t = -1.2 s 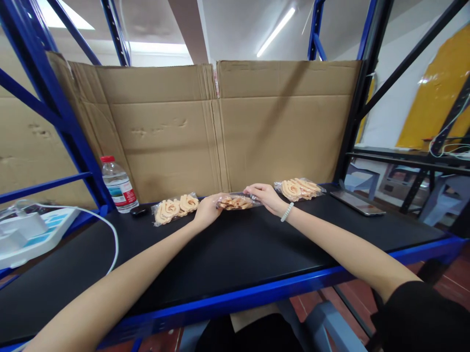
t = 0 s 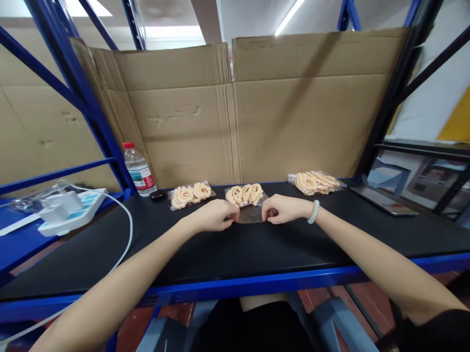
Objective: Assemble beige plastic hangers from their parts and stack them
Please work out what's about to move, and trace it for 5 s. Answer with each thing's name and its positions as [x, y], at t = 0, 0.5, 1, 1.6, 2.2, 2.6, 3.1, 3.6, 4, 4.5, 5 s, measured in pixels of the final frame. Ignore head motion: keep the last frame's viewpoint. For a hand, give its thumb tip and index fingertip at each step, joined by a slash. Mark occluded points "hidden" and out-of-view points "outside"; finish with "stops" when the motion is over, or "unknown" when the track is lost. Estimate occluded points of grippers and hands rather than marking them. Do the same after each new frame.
clear plastic bag of beige hangers: [245, 198] [247, 197] [241, 192] [237, 190] [241, 188] stops
beige curved hanger arm: hidden hidden hidden hidden [262, 194] [281, 187] [253, 210] [250, 240] [248, 221] [248, 218] [244, 215]
beige curved hanger arm: hidden hidden hidden hidden [261, 186] [277, 173] [260, 173] [244, 197] [226, 186] stops
beige hanger hook: hidden hidden hidden hidden hidden hidden hidden [242, 212] [233, 200] stops
small beige hanger end clip: hidden hidden hidden hidden hidden [288, 187] [260, 214] [266, 240] [262, 218] [264, 214] [261, 202]
small beige hanger end clip: hidden hidden hidden hidden hidden hidden [271, 173] [250, 196] [230, 180] stops
left hand: [229, 220]/[236, 224] [235, 196]/[241, 186] [237, 203]/[237, 196] [237, 198]/[233, 193] [236, 199]/[231, 194] [235, 200]/[232, 190] [244, 194]/[241, 184] [244, 209]/[245, 206] [231, 196]/[228, 194] stops
right hand: [271, 218]/[267, 223] [256, 217]/[257, 217] [258, 192]/[254, 190] [244, 195]/[253, 193] [265, 188]/[266, 185] [292, 170]/[291, 167] [276, 167]/[275, 165] [250, 191]/[249, 187] [259, 211]/[259, 214] [261, 205]/[262, 206] [259, 207]/[257, 206]

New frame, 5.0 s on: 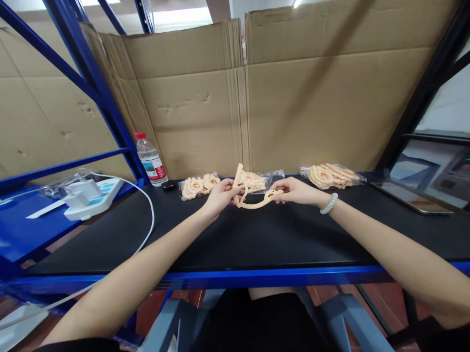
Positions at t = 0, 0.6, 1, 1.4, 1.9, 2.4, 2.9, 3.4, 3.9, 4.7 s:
beige curved hanger arm: [255, 206] [260, 209] [263, 200] [262, 201] [267, 206] [268, 205] [262, 211] [264, 206] [265, 219] [264, 202]
beige curved hanger arm: [238, 178] [254, 192] [232, 178] [230, 179] [253, 189] [261, 197] [237, 190] [232, 196] [248, 196] [247, 201]
beige hanger hook: [243, 195] [251, 211] [243, 194] [239, 189] [267, 197] hidden hidden hidden hidden hidden
small beige hanger end clip: [273, 194] [265, 192] [280, 190] [278, 174] [288, 182] [288, 185] [287, 196] [289, 193] [297, 198] hidden
left hand: [241, 188]/[241, 186] [257, 199]/[256, 199] [241, 182]/[238, 184] [239, 187]/[233, 177] [254, 199]/[254, 190] [268, 214]/[265, 211] [265, 213]/[261, 213] [258, 211]/[260, 217] [268, 223]/[263, 223] [273, 226]/[269, 225]
right hand: [271, 199]/[269, 198] [262, 198]/[261, 195] [275, 197]/[278, 197] [277, 183]/[283, 184] [279, 195]/[283, 194] [272, 194]/[278, 196] [264, 210]/[269, 210] [265, 199]/[270, 209] [299, 206]/[297, 200] [270, 197]/[273, 204]

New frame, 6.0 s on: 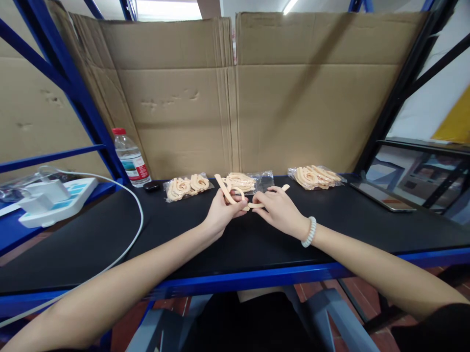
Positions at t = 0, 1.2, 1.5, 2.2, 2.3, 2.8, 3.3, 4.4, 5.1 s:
beige curved hanger arm: [256, 205] [266, 194] [262, 202] [265, 210] stops
beige curved hanger arm: [224, 189] [221, 191] [221, 192] [238, 196] [244, 198] [250, 194] [250, 191] [247, 189] [245, 200]
beige hanger hook: [238, 194] [234, 202] [235, 203] [249, 208] [253, 212] [250, 209] [249, 207] [235, 238] [225, 254]
small beige hanger end clip: [226, 185] [222, 185] [222, 186] [244, 190] [250, 192] [258, 192] [259, 189] [272, 204] [273, 218]
left hand: [249, 202]/[238, 193] [235, 194]/[233, 197] [237, 195]/[235, 197] [254, 212]/[250, 198] [257, 218]/[256, 200] [251, 207]/[249, 192] [250, 199]/[247, 193] [244, 196]/[245, 190] [244, 204]/[245, 206]
right hand: [255, 209]/[256, 208] [258, 217]/[253, 221] [258, 227]/[255, 231] [259, 200]/[253, 192] [256, 199]/[252, 192] [259, 192]/[261, 193] [259, 192]/[262, 190] [262, 186]/[261, 193] [254, 203]/[252, 215]

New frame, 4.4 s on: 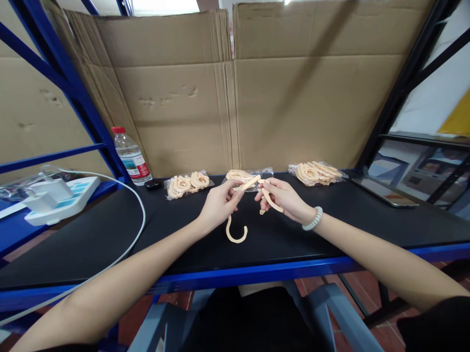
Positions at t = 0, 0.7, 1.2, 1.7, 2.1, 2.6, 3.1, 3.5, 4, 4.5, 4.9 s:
beige curved hanger arm: [246, 186] [244, 196] [249, 199] [231, 201] [215, 216] [222, 212] [233, 196] [240, 192] [228, 190] [232, 186] [234, 182]
beige hanger hook: [235, 235] [225, 250] [209, 257] [209, 252] [215, 245] [231, 242] [263, 196] [273, 180] [271, 183] [266, 189] [266, 188]
small beige hanger end clip: [271, 200] [272, 214] [273, 214] [267, 207] [284, 182] [280, 193] stops
left hand: [243, 193]/[245, 187] [244, 201]/[244, 203] [242, 203]/[244, 205] [245, 195]/[242, 201] [236, 189]/[236, 197] [234, 187]/[233, 194] [223, 177]/[219, 179] [230, 178]/[225, 173] [253, 203]/[248, 199] [252, 204]/[247, 207] [252, 203]/[247, 210]
right hand: [261, 183]/[260, 189] [253, 200]/[251, 211] [255, 204]/[257, 214] [258, 199]/[257, 208] [280, 184]/[276, 186] [290, 192]/[280, 196] [261, 199]/[257, 191] [257, 199]/[257, 197] [255, 204]/[256, 198] [253, 209]/[256, 203] [252, 213]/[256, 207]

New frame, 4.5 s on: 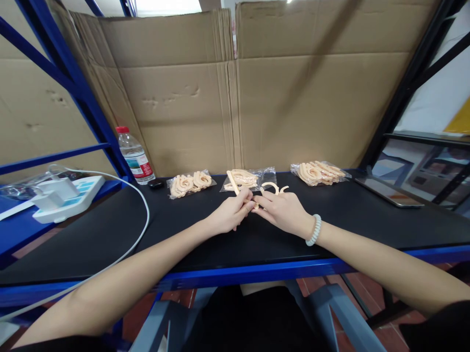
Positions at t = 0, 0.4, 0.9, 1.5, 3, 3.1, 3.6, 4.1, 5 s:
beige curved hanger arm: [234, 185] [236, 181] [239, 179] [243, 202] [233, 201] [234, 202] [237, 205] [234, 207] [234, 207]
beige hanger hook: [269, 188] [268, 188] [262, 189] [265, 187] [251, 206] stops
left hand: [254, 203]/[249, 206] [254, 202]/[249, 209] [258, 202]/[250, 204] [251, 215]/[249, 212] [235, 218]/[236, 208] [237, 220]/[239, 208] [244, 219]/[242, 206] [240, 213]/[242, 189] [235, 188]/[238, 173]
right hand: [256, 208]/[258, 202] [254, 212]/[258, 206] [263, 189]/[263, 197] [269, 192]/[263, 194] [265, 213]/[267, 213] [266, 213]/[267, 213] [268, 213]/[270, 213] [272, 185]/[270, 186] [248, 181]/[254, 180]

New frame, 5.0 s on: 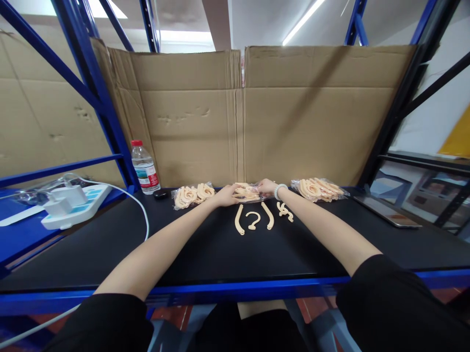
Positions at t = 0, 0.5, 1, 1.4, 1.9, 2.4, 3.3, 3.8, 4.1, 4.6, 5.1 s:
beige folding plastic hanger: [249, 191] [250, 185] [265, 181] [274, 165] [252, 186] [244, 210] [247, 212] [256, 209] [256, 208] [255, 208] [254, 212]
left hand: [238, 201]/[241, 187] [240, 198]/[239, 190] [240, 198]/[239, 191] [241, 184]/[237, 170] [251, 187]/[251, 186] [245, 200]/[244, 202] [238, 201]/[233, 177] [257, 223]/[253, 218] [253, 218]/[252, 215] [249, 211]/[248, 210] [248, 216]/[251, 214]
right hand: [250, 195]/[257, 194] [254, 181]/[257, 183] [274, 169]/[275, 170] [293, 158]/[296, 156] [261, 172]/[260, 171] [259, 211]/[262, 213] [267, 200]/[274, 202] [260, 209]/[264, 206] [256, 209]/[260, 206] [255, 209]/[263, 219] [253, 214]/[259, 228]

